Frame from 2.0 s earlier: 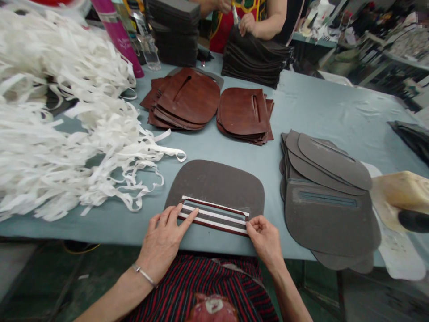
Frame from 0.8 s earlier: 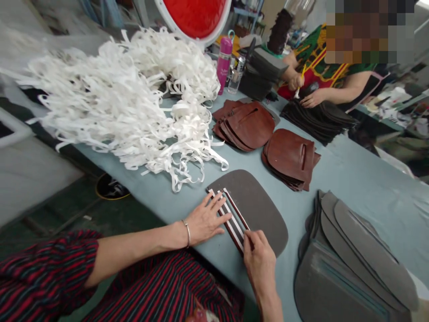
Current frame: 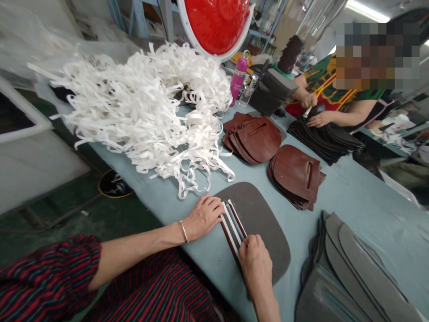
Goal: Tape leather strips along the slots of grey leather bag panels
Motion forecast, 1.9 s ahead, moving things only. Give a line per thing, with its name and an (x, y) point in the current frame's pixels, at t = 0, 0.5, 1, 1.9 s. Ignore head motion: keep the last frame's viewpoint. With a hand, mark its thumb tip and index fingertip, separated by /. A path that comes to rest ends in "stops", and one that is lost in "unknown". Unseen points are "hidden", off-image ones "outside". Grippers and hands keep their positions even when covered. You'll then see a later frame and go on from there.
white tape strip: (230, 233) (224, 222) (229, 238) (236, 246)
right hand: (248, 243)/(246, 247) (235, 217)/(231, 217) (243, 262)/(239, 244) (252, 286)/(248, 275)

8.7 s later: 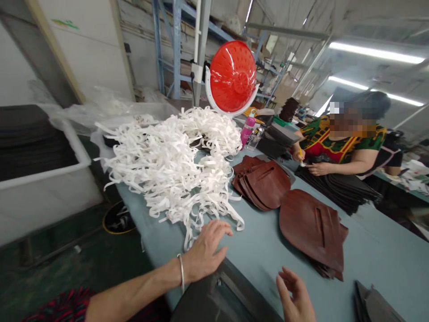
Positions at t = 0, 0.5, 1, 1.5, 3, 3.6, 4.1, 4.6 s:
white tape strip: (235, 217) (235, 221) (271, 293) outside (261, 309) (257, 302) (256, 301) (257, 298)
left hand: (224, 247)/(234, 236) (222, 224)/(226, 215) (270, 276)/(268, 267) (227, 297)/(220, 295) (224, 262)/(221, 265) (227, 263)/(219, 264) (226, 263)/(218, 264) (232, 304)/(242, 282)

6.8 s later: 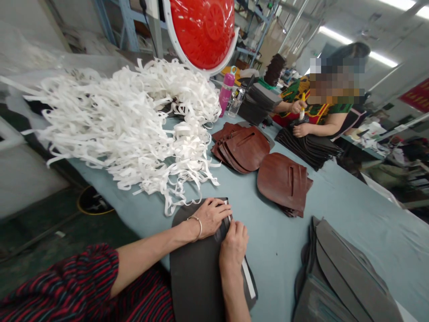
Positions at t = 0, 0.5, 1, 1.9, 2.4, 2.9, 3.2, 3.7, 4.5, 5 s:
grey slotted leather panel: (203, 267) (205, 271) (208, 257) stops
white tape strip: (245, 267) (242, 251) (253, 251) (256, 249) (257, 248) (255, 248) (252, 246) stops
left hand: (222, 220)/(232, 213) (221, 219)/(233, 214) (240, 275)/(250, 269) (239, 271)/(246, 272) (238, 270)/(253, 261) (237, 269)/(251, 269) (239, 276)/(249, 271) (239, 278)/(248, 272) (240, 287)/(250, 281) (241, 294)/(250, 285)
right hand: (232, 231)/(229, 220) (254, 306)/(251, 289) (260, 292)/(255, 295) (255, 277)/(250, 276) (257, 279)/(250, 282) (254, 280)/(247, 281) (251, 283)/(244, 280) (254, 285)/(249, 288) (254, 294)/(249, 295) (252, 306)/(246, 291)

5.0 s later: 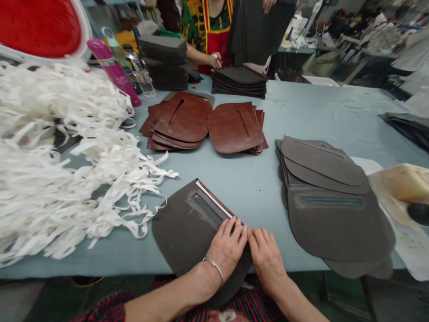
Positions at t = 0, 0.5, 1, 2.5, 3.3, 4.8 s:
grey slotted leather panel: (200, 238) (204, 238) (212, 233) (207, 247) stops
white tape strip: hidden hidden hidden (226, 208) (215, 231) (214, 222)
left hand: (242, 239)/(247, 227) (204, 214)/(209, 211) (197, 212)/(202, 203) (142, 202)/(149, 187) (210, 234)/(212, 233) (183, 218)/(185, 216)
right hand: (252, 240)/(245, 234) (259, 238)/(259, 228) (261, 221)/(258, 213) (238, 216)/(240, 218) (225, 227)/(228, 232) (243, 221)/(248, 232)

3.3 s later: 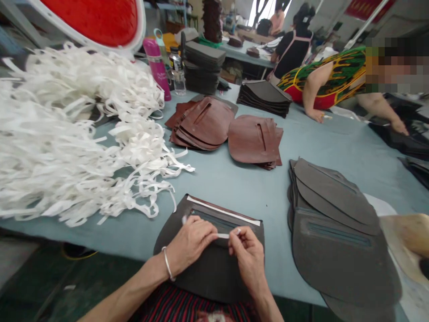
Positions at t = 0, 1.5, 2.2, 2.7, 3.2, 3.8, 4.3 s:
white tape strip: (221, 236) (220, 227) stops
left hand: (217, 238)/(217, 238) (193, 216)/(193, 215) (187, 215)/(186, 220) (187, 215)/(186, 220) (188, 217)/(192, 216) (190, 235)/(210, 223) (219, 242)/(232, 228)
right hand: (233, 235)/(233, 240) (248, 233)/(250, 245) (246, 239)/(250, 249) (248, 237)/(251, 249) (250, 237)/(253, 246) stops

